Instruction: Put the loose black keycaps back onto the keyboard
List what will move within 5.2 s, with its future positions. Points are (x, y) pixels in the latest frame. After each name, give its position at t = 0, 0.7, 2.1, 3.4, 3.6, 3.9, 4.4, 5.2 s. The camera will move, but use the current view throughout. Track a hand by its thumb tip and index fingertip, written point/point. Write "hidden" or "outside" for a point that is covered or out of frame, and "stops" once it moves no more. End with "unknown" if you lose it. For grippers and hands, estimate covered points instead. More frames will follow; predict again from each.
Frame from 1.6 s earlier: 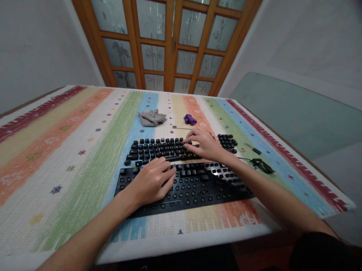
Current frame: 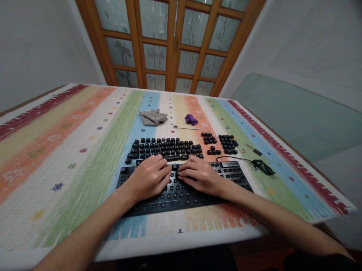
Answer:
black keycap: (178, 139) (178, 139) (178, 140) (182, 144) (185, 150) (185, 152) (174, 168) (170, 175)
left hand: (172, 172)/(171, 172) (176, 180)/(177, 179) (177, 181)/(181, 176) (179, 182)/(181, 179) (180, 182)/(179, 181) (180, 183)/(179, 180) (168, 177)/(170, 172) (171, 176)/(170, 175)
right hand: (180, 177)/(179, 178) (180, 178)/(178, 180) (181, 140)/(179, 143) (184, 144)/(183, 144) (187, 151)/(186, 151) (187, 153)/(186, 153) (178, 170)/(175, 169) (175, 178)/(169, 180)

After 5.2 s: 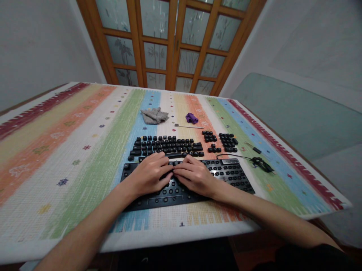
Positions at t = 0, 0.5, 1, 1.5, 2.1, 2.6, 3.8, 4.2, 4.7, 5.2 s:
left hand: (173, 172)/(172, 171) (173, 172)/(168, 174) (173, 172)/(171, 174) (175, 171)/(172, 175) (174, 171)/(174, 172) (175, 176)/(176, 177) (159, 142)/(164, 138) (168, 135)/(168, 133) (165, 137)/(164, 140) (165, 134)/(163, 136)
right hand: (177, 174)/(171, 176) (176, 173)/(175, 177) (175, 173)/(173, 175) (181, 180)/(173, 171) (182, 174)/(174, 172) (190, 179)/(182, 174) (208, 176)/(197, 169) (207, 177)/(196, 170) (207, 175)/(198, 172) (206, 176)/(198, 173)

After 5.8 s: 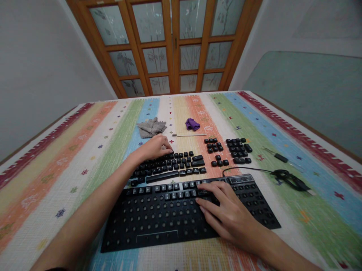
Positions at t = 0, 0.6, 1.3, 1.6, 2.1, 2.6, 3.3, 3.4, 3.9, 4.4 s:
black keycap: (171, 151) (172, 151) (160, 196) (161, 197) (161, 197) hidden hidden hidden hidden hidden
black keycap: (166, 153) (166, 153) (166, 153) (166, 153) (166, 153) (166, 153) (167, 153) (167, 153) (155, 177) (154, 197)
left hand: (171, 151)/(172, 152) (172, 150)/(171, 151) (157, 201)/(162, 196) (160, 202)/(163, 198) (160, 202)/(163, 201) (159, 157)/(160, 154) (166, 151)/(166, 152) (166, 152)/(166, 153) (152, 180)/(155, 176) (152, 202)/(155, 198)
right hand: (206, 206)/(196, 201) (207, 206)/(196, 202) (203, 209)/(192, 204) (184, 213)/(175, 199) (163, 223)/(163, 199) (164, 224)/(161, 201) (165, 226)/(161, 200) (165, 226)/(162, 200) (166, 222)/(164, 198) (161, 223)/(155, 199)

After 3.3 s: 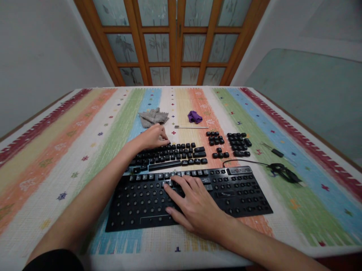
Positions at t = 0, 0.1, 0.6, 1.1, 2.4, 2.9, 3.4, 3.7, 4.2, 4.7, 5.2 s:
black keycap: (169, 144) (169, 144) (159, 164) (158, 183) hidden hidden hidden hidden hidden hidden hidden
black keycap: (163, 143) (163, 143) (163, 143) (163, 143) (163, 143) (163, 142) (160, 139) (148, 176) (150, 185) stops
left hand: (168, 142)/(168, 143) (168, 142)/(168, 144) (157, 166)/(159, 164) (155, 187)/(158, 185) (152, 148)/(152, 147) (163, 143)/(163, 142) (159, 140)/(159, 139) (146, 179)/(148, 177) (148, 188)/(150, 186) (149, 188)/(153, 186) (149, 189)/(154, 187)
right hand: (168, 209)/(164, 187) (168, 210)/(164, 186) (169, 206)/(167, 184) (164, 207)/(159, 185) (155, 221)/(158, 186) (155, 220)/(158, 184) (156, 218)/(158, 185) (155, 219)/(158, 185) (157, 216)/(158, 185) (153, 213)/(151, 186) (152, 213)/(151, 185)

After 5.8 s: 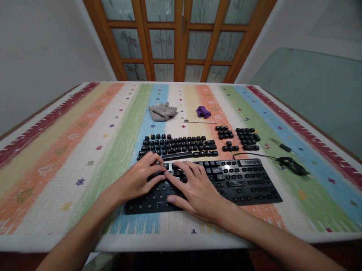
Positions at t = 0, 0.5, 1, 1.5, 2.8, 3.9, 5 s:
black keycap: (169, 136) (169, 136) (169, 136) (168, 137) (156, 174) stops
left hand: (164, 175)/(168, 173) (163, 175)/(167, 171) (163, 176)/(167, 176) (167, 136)/(167, 135) (155, 177)/(158, 174) (157, 176)/(161, 174) (156, 170)/(157, 172)
right hand: (168, 198)/(165, 174) (166, 200)/(165, 174) (166, 201)/(165, 174) (167, 203)/(165, 176) (168, 196)/(166, 173) (163, 197)/(159, 176) (157, 202)/(159, 175)

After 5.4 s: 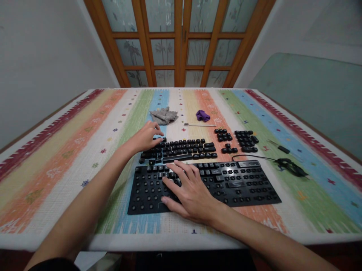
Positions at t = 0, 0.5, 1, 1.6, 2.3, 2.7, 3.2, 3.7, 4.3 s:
black keycap: (165, 139) (166, 136) (149, 172) (154, 178) (152, 178) hidden hidden hidden hidden
black keycap: (159, 140) (159, 140) (159, 140) (159, 140) (159, 140) (159, 140) (159, 140) (159, 139) (149, 141)
left hand: (163, 140)/(163, 138) (164, 138)/(164, 136) (147, 174)/(151, 170) (152, 178)/(157, 175) (149, 180)/(158, 176) (149, 179)/(156, 180) (146, 144)/(150, 141) (159, 140)/(159, 140) (149, 143)/(149, 142)
right hand: (163, 199)/(164, 181) (166, 198)/(165, 182) (161, 198)/(161, 176) (160, 200)/(155, 178) (154, 200)/(154, 177) (154, 202)/(154, 177) (158, 203)/(157, 190) stops

